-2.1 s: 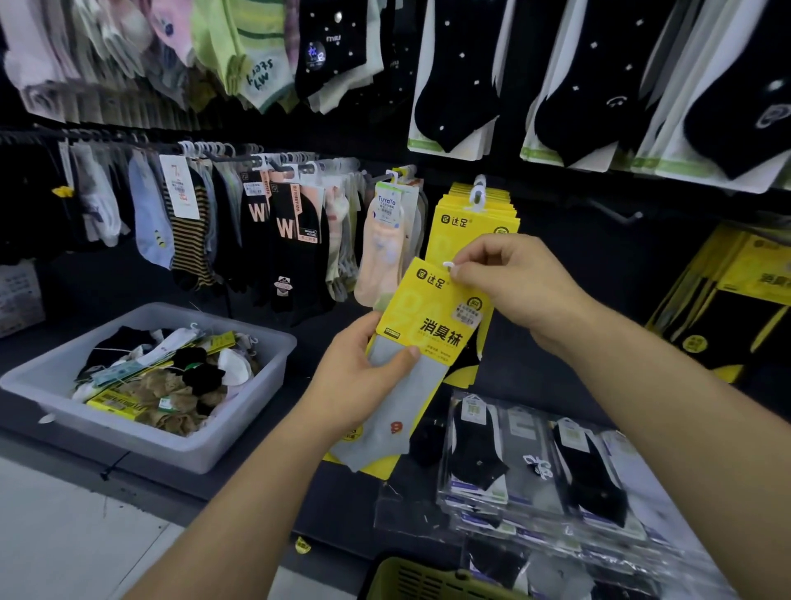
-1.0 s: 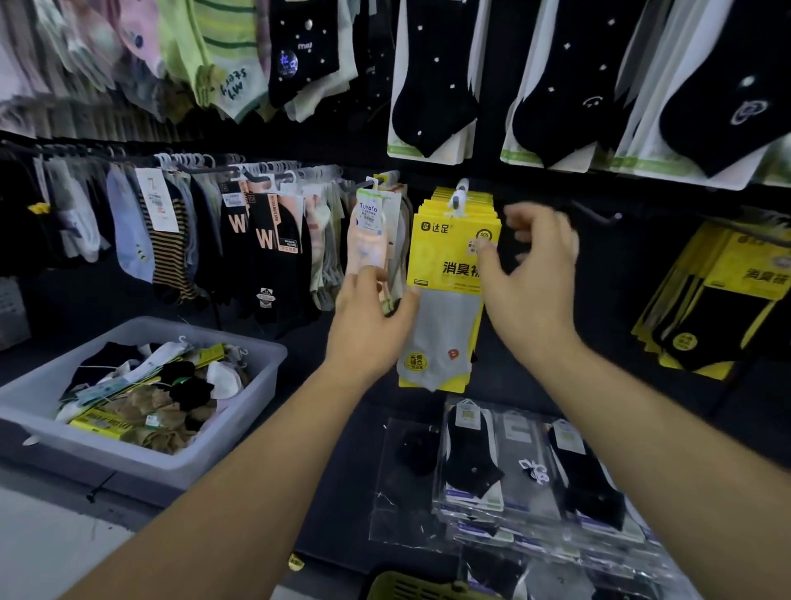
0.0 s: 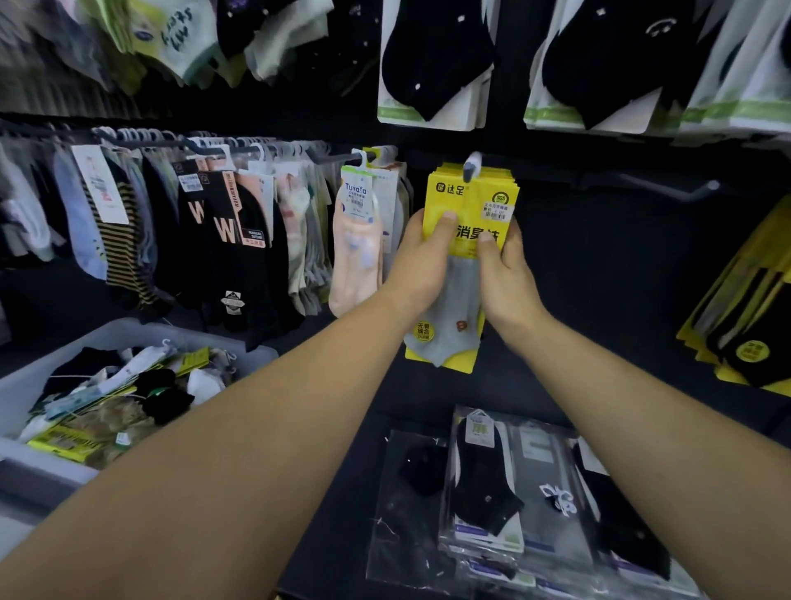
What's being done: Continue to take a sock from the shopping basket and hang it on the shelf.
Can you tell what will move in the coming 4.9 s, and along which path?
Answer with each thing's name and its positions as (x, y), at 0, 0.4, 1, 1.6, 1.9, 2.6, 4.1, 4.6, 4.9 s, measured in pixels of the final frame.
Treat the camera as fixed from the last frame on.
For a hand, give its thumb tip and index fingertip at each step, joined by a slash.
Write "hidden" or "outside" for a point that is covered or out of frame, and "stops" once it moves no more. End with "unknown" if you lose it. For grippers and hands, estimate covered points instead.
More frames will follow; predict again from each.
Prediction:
grey socks on yellow card: (457, 275) (457, 275) (447, 327) hidden hidden hidden hidden hidden hidden
left hand: (447, 218)/(450, 218) (445, 263)/(446, 260) outside outside outside outside outside stops
right hand: (486, 232)/(488, 208) (472, 290)/(487, 263) outside outside outside outside outside outside outside

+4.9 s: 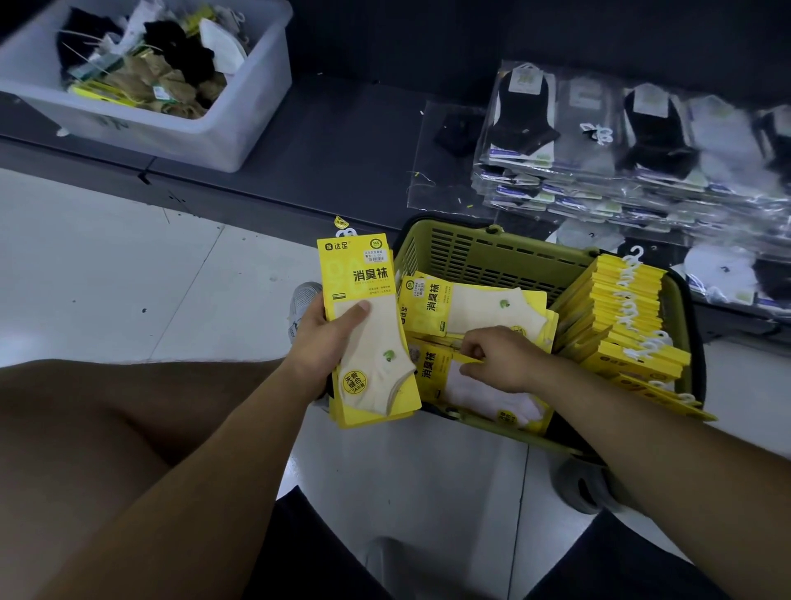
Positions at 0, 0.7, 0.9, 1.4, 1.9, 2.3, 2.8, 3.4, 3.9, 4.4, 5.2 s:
pale pink socks on yellow card: (480, 388) (397, 324) (386, 328) (381, 331) (381, 331) hidden hidden hidden hidden hidden hidden
ivory socks on yellow card: (477, 312) (477, 312) (477, 312) (467, 307) (478, 277) (407, 271) (377, 300) (383, 297) (394, 301) hidden hidden
lilac socks on yellow card: hidden hidden hidden hidden hidden (381, 350) (344, 374) (344, 375) (361, 367) hidden hidden
beige socks on yellow card: hidden hidden hidden hidden hidden hidden (479, 327) (477, 330) (486, 251) (445, 277) outside
left hand: (366, 304)/(359, 292) (387, 281)/(388, 279) (375, 290)/(374, 282) (372, 294)/(368, 284) (369, 291)/(370, 285) (363, 258)/(376, 263) (370, 291)/(365, 282) (375, 291)/(367, 284) (386, 274)/(383, 271) (402, 227)/(394, 221) outside
right hand: (459, 368)/(466, 360) (410, 294)/(419, 299) (455, 284)/(459, 284) (465, 308)/(479, 288) (483, 280)/(485, 275) (412, 272)/(407, 256) (469, 302)/(475, 286) (469, 311)/(475, 294) (485, 228)/(481, 219) (447, 243)/(455, 238) outside

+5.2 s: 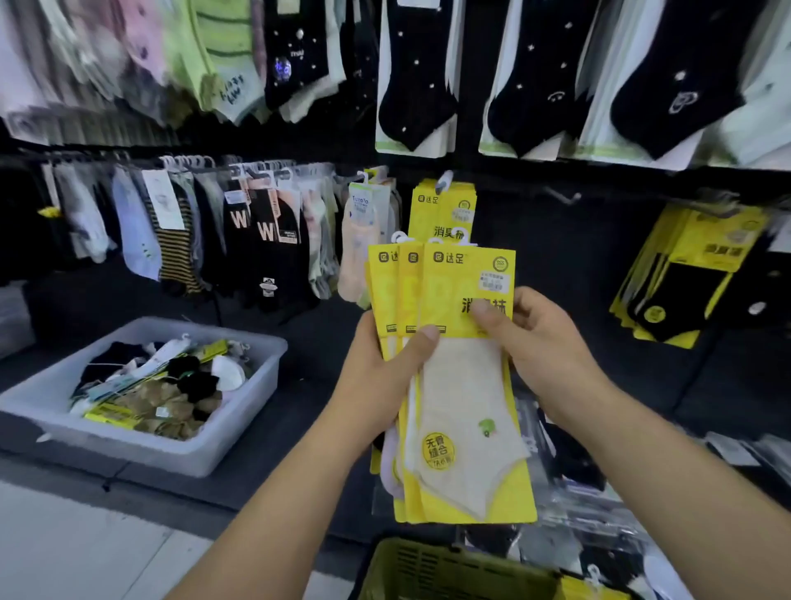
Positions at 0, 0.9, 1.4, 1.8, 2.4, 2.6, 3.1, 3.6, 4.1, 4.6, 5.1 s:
beige socks on yellow card: (470, 386) (442, 265) (442, 261) (434, 246) (435, 258) (434, 262) (477, 282) (438, 369) (437, 397) (428, 393) (437, 393)
white socks on yellow card: (409, 309) (394, 344) (396, 344) (401, 347) (395, 346) (393, 348) (391, 352) (389, 310) (402, 322) stops
left hand: (436, 331)/(411, 309) (367, 290)/(360, 286) (377, 294)/(369, 292) (380, 294)/(370, 293) (373, 296)/(362, 297) (369, 297)/(357, 297) (368, 300)/(353, 300) (394, 316)/(381, 315) (424, 356)/(385, 322) (425, 352)/(381, 311) (422, 348)/(381, 310)
right hand: (473, 304)/(476, 307) (469, 225)/(462, 229) (464, 232)/(462, 239) (449, 252)/(451, 265) (457, 215)/(476, 219) (459, 215)/(469, 224) (487, 197)/(482, 201) (447, 299)/(460, 305) (454, 287)/(453, 289) (448, 306)/(446, 301) (458, 306)/(458, 299)

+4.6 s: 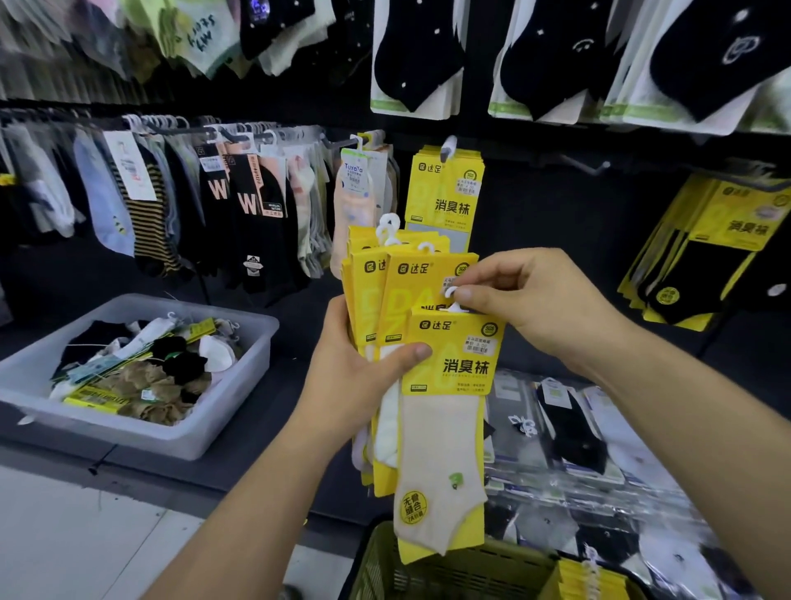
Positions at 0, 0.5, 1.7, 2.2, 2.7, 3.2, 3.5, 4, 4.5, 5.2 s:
ivory socks on yellow card: hidden hidden hidden hidden (345, 301) (365, 314) (364, 347) (338, 346) (346, 341) (425, 368)
beige socks on yellow card: (445, 433) (456, 429) (435, 242) (419, 183) (419, 183) (419, 183) (419, 183) hidden hidden hidden
white socks on yellow card: (402, 315) (406, 313) (362, 336) (370, 341) (420, 337) (425, 352) (436, 313) (438, 262) (420, 192) (420, 192)
left hand: (428, 345)/(378, 298) (424, 340)/(377, 296) (362, 300)/(327, 284) (368, 298)/(332, 287) (387, 307)/(353, 286) (404, 326)/(369, 298) (387, 303)/(358, 286) (354, 305)/(323, 284) (360, 298)/(333, 284) (392, 322)/(361, 301)
right hand: (454, 293)/(452, 287) (465, 292)/(465, 285) (462, 186)/(464, 187) (396, 261)/(413, 286) (424, 282)/(433, 284) (443, 221)/(440, 231) (460, 178)/(457, 192) (451, 136)/(440, 147) (386, 235)/(414, 266) (444, 261)/(457, 245)

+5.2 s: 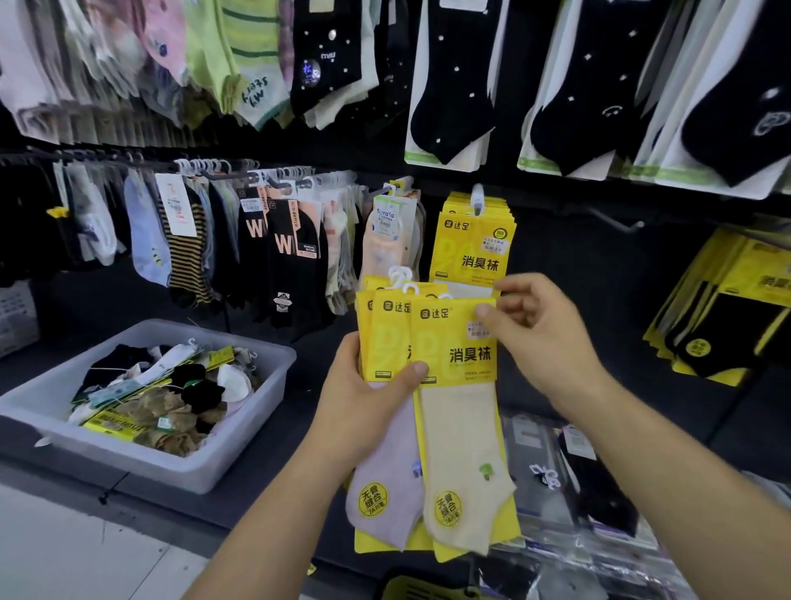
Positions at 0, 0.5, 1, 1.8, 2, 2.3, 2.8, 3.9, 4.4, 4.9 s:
pale pink socks on yellow card: hidden hidden hidden hidden hidden (386, 322) (396, 324) (401, 403) (422, 405) (489, 336)
ivory socks on yellow card: (462, 423) (459, 412) (478, 332) (471, 257) (471, 257) (471, 257) (471, 257) hidden hidden hidden
lilac socks on yellow card: (386, 427) (387, 417) (391, 403) (399, 401) (419, 412) (436, 420) (437, 421) (463, 300) stops
left hand: (422, 368)/(390, 344) (427, 366)/(395, 329) (408, 347)/(378, 321) (411, 342)/(377, 323) (412, 344)/(385, 327) (419, 350)/(399, 332) (423, 355)/(402, 330) (388, 330)/(380, 320) (401, 328)/(380, 317) (384, 334)/(372, 317)
right hand: (476, 309)/(489, 294) (455, 300)/(459, 304) (499, 209)/(495, 219) (416, 301)/(441, 316) (431, 319)/(449, 333) (471, 317)/(471, 320) (477, 283)/(473, 290) (480, 234)/(493, 238) (437, 324)/(446, 334) (522, 277)/(523, 272)

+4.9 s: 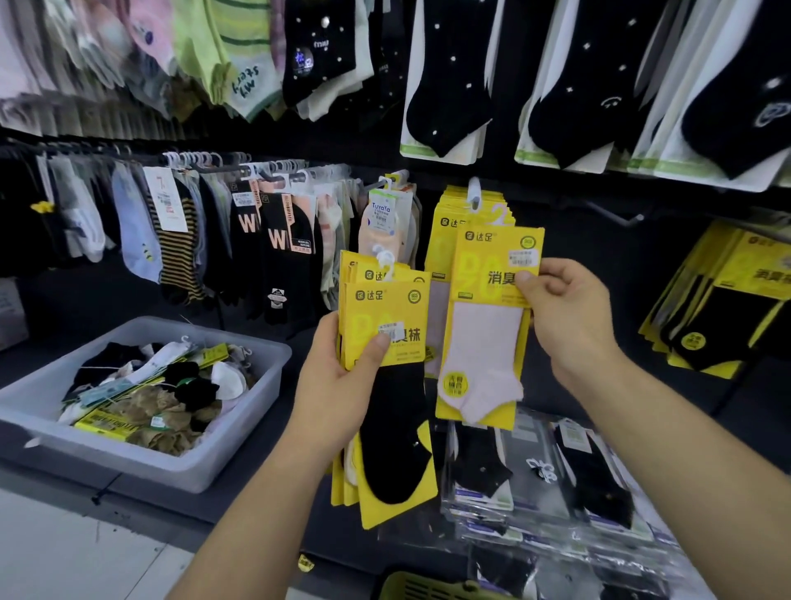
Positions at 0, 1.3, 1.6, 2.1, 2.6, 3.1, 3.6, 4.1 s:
black socks with round sticker on yellow card: hidden hidden hidden hidden hidden (384, 255) (358, 251) (356, 251)
cream socks on yellow card: hidden (379, 388) (395, 383) (392, 381) (427, 396) (423, 396) (446, 323) (456, 313)
pale pink socks on yellow card: (487, 332) (480, 270) hidden hidden hidden hidden hidden hidden
plain black socks on yellow card: (393, 402) (435, 403) (477, 358) (466, 312) (471, 244) (471, 244) hidden hidden
plain black socks on yellow card: hidden hidden hidden hidden (368, 322) (380, 322) (372, 386) (369, 383)
left hand: (381, 330)/(369, 314) (409, 335)/(387, 311) (388, 334)/(375, 311) (379, 329)/(367, 308) (418, 341)/(393, 317) (424, 348)/(394, 316) (387, 333)/(366, 309) (380, 338)/(359, 310)
right hand: (520, 272)/(521, 267) (449, 315)/(450, 318) (513, 279)/(507, 278) (505, 255)/(509, 254) (444, 297)/(448, 302) (459, 267)/(458, 278) (488, 187)/(479, 201) (485, 229)/(490, 220)

